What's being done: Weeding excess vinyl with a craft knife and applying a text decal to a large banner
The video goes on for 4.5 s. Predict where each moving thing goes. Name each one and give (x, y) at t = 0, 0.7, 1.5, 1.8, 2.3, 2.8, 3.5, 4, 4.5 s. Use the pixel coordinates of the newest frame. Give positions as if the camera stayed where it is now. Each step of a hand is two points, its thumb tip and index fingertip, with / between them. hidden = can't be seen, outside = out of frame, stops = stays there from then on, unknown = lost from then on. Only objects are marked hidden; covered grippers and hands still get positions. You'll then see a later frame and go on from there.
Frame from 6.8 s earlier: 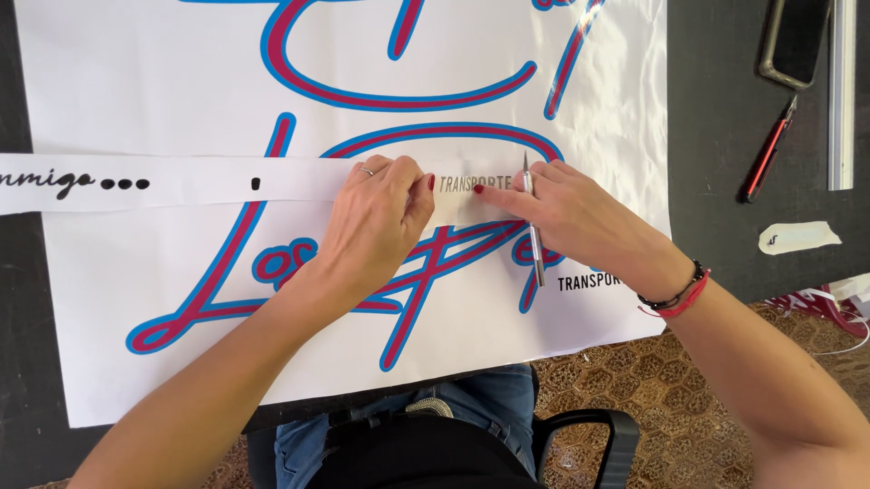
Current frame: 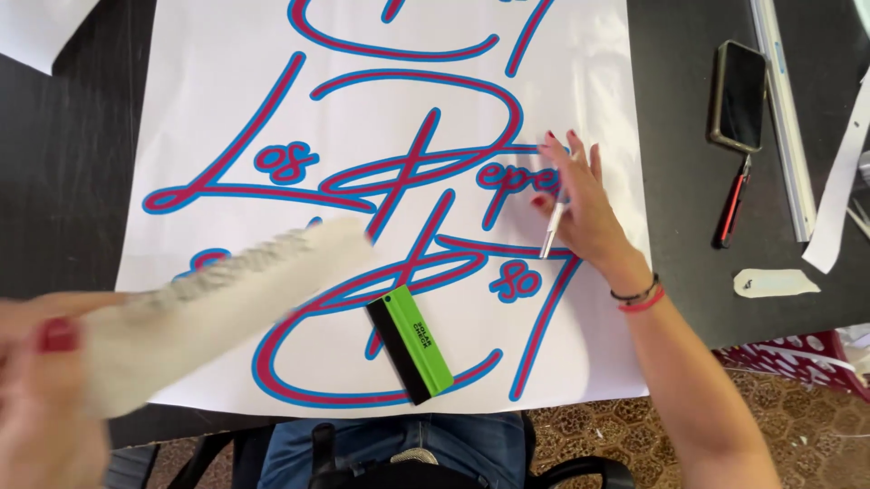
silver craft knife: (553, 225) (665, 356) (637, 246) (638, 247) (642, 249) (648, 259) (661, 267) (662, 250) (637, 247)
TRANSPORTE decal on transfer tape: (224, 312) (545, 311) (567, 225) (564, 224) (566, 227) (565, 235) (576, 255) (577, 226) (559, 222)
left hand: (69, 324)/(134, 305) (484, 295)/(466, 310) (529, 200)/(511, 218) (529, 199)/(514, 217) (533, 200)/(517, 210) (500, 208)/(501, 215) (522, 238)/(521, 267) (511, 191)/(512, 215) (488, 194)/(497, 210)
right hand: (535, 195)/(542, 149) (611, 305)/(615, 302) (616, 214)/(627, 230) (615, 216)/(624, 230) (617, 222)/(624, 232) (625, 224)/(636, 238) (633, 230)/(648, 248) (634, 212)/(654, 234) (622, 210)/(631, 225)

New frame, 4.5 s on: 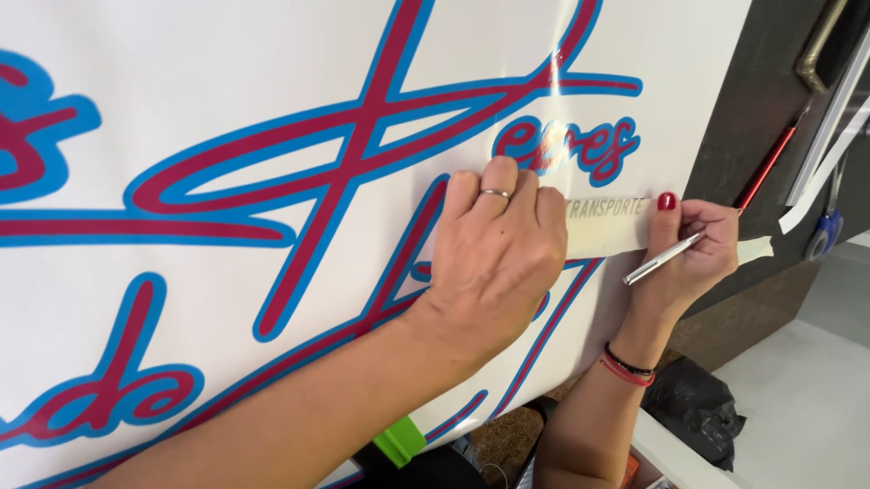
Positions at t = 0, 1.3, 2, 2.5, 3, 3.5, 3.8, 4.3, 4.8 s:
silver craft knife: (676, 251) (671, 245) (668, 240) (667, 241) (666, 237) (660, 234) (663, 232) (658, 239) (657, 237)
left hand: (522, 194)/(534, 229) (511, 195)/(534, 220) (512, 193)/(535, 219) (522, 191)/(535, 223) (528, 183)/(538, 215) (548, 198)/(530, 223) (529, 205)/(507, 210) (618, 279)/(628, 241) (618, 274)/(639, 225)
right hand: (673, 193)/(675, 215) (660, 187)/(663, 207) (658, 185)/(661, 208) (657, 187)/(662, 208) (660, 186)/(660, 212) (657, 190)/(662, 212) (659, 198)/(659, 212) (664, 208)/(664, 209) (661, 207)/(660, 210)

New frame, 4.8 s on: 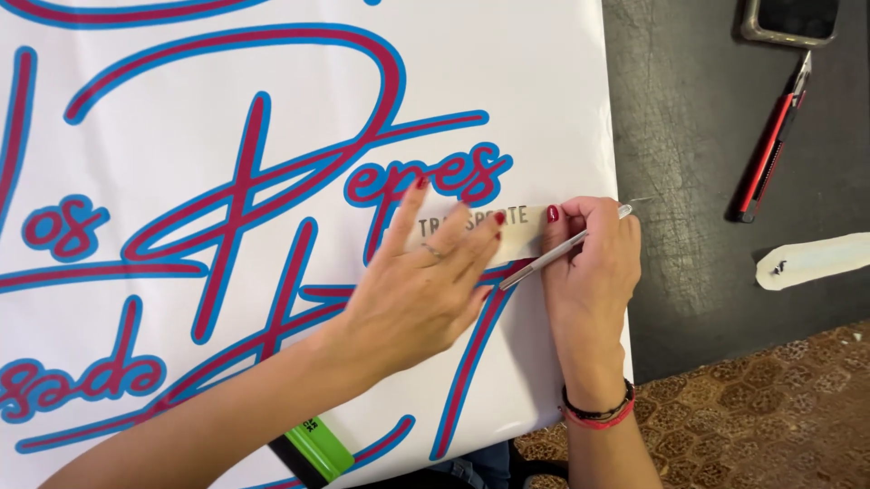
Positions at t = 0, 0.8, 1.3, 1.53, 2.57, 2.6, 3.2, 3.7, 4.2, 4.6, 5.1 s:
silver craft knife: (568, 244) (566, 246) (568, 244) (567, 246) (578, 250) (575, 249) (579, 248) (577, 248) (572, 243) (572, 242) (507, 354)
TRANSPORTE decal on transfer tape: (476, 234) (471, 240) (470, 240) (469, 240) (470, 239) (471, 239) (469, 238) (467, 237) (465, 238) (466, 238) (458, 242)
left hand: (491, 282)/(495, 230) (401, 243)/(392, 262) (393, 238)/(381, 259) (393, 235)/(377, 255) (393, 231)/(377, 244) (393, 231)/(376, 244) (391, 240)/(400, 225) (387, 240)/(398, 229) (390, 234)/(396, 231) (384, 234)/(391, 230) (383, 238)/(396, 228)
right hand: (555, 212)/(566, 216) (551, 211)/(563, 217) (552, 211)/(563, 217) (553, 210)/(563, 216) (563, 212)/(572, 220) (561, 212)/(571, 221) (565, 210)/(576, 219) (564, 212)/(573, 219) (558, 210)/(565, 219) (562, 212)/(567, 219) (503, 288)/(477, 255)

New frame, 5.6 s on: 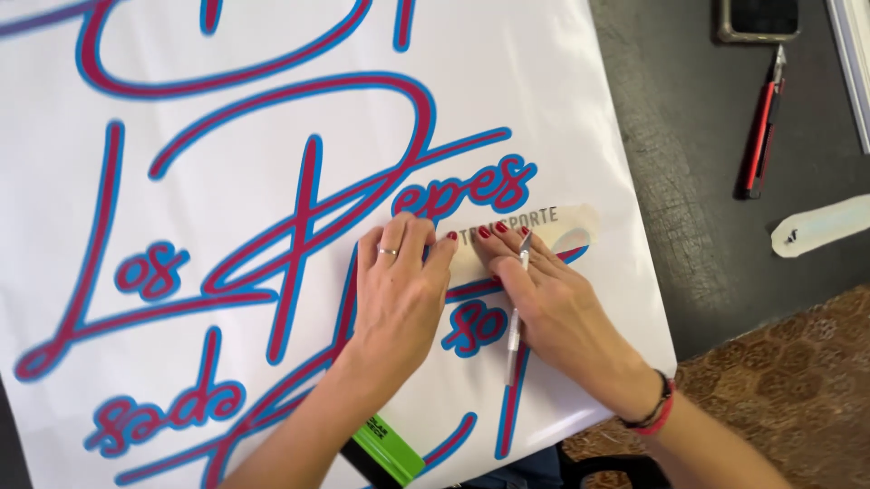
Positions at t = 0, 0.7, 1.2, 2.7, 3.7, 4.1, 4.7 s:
silver craft knife: (518, 306) (598, 294) (635, 265) (613, 244) (578, 283) (582, 283) (521, 283)
left hand: (432, 254)/(446, 242) (446, 253)/(418, 239) (445, 254)/(443, 252) (462, 253)/(446, 249) (444, 261)/(432, 265) (414, 261)/(402, 253) (441, 244)/(430, 240)
right hand: (517, 276)/(481, 246) (587, 245)/(575, 253) (626, 220)/(622, 226) (577, 215)/(614, 237) (552, 240)/(560, 256) (555, 242)/(559, 257) (481, 255)/(501, 262)

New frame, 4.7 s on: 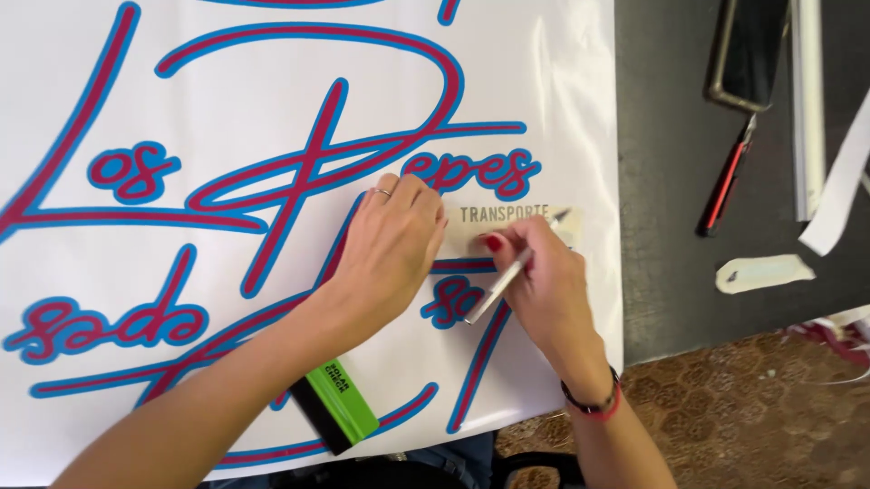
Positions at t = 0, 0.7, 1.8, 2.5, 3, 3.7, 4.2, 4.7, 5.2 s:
silver craft knife: (514, 269) (510, 245) (522, 228) (529, 240) (538, 242) (543, 244) (549, 245) (551, 254) (545, 274)
TRANSPORTE decal on transfer tape: (495, 227) (494, 225) (496, 233) (501, 234) (504, 234) (513, 236) (512, 233) (511, 236) (524, 230)
left hand: (441, 221)/(431, 215) (469, 252)/(460, 213) (458, 251)/(460, 214) (465, 252)/(471, 210) (465, 256)/(475, 210) (482, 255)/(489, 211) (486, 263)/(486, 208) (477, 262)/(481, 209) (478, 264)/(482, 209)
right hand: (483, 235)/(498, 247) (466, 226)/(506, 235) (487, 217)/(520, 226) (495, 227)/(525, 236) (517, 243)/(543, 240) (521, 244)/(547, 243) (529, 246)/(556, 245) (555, 262)/(545, 257) (546, 259)/(546, 277)

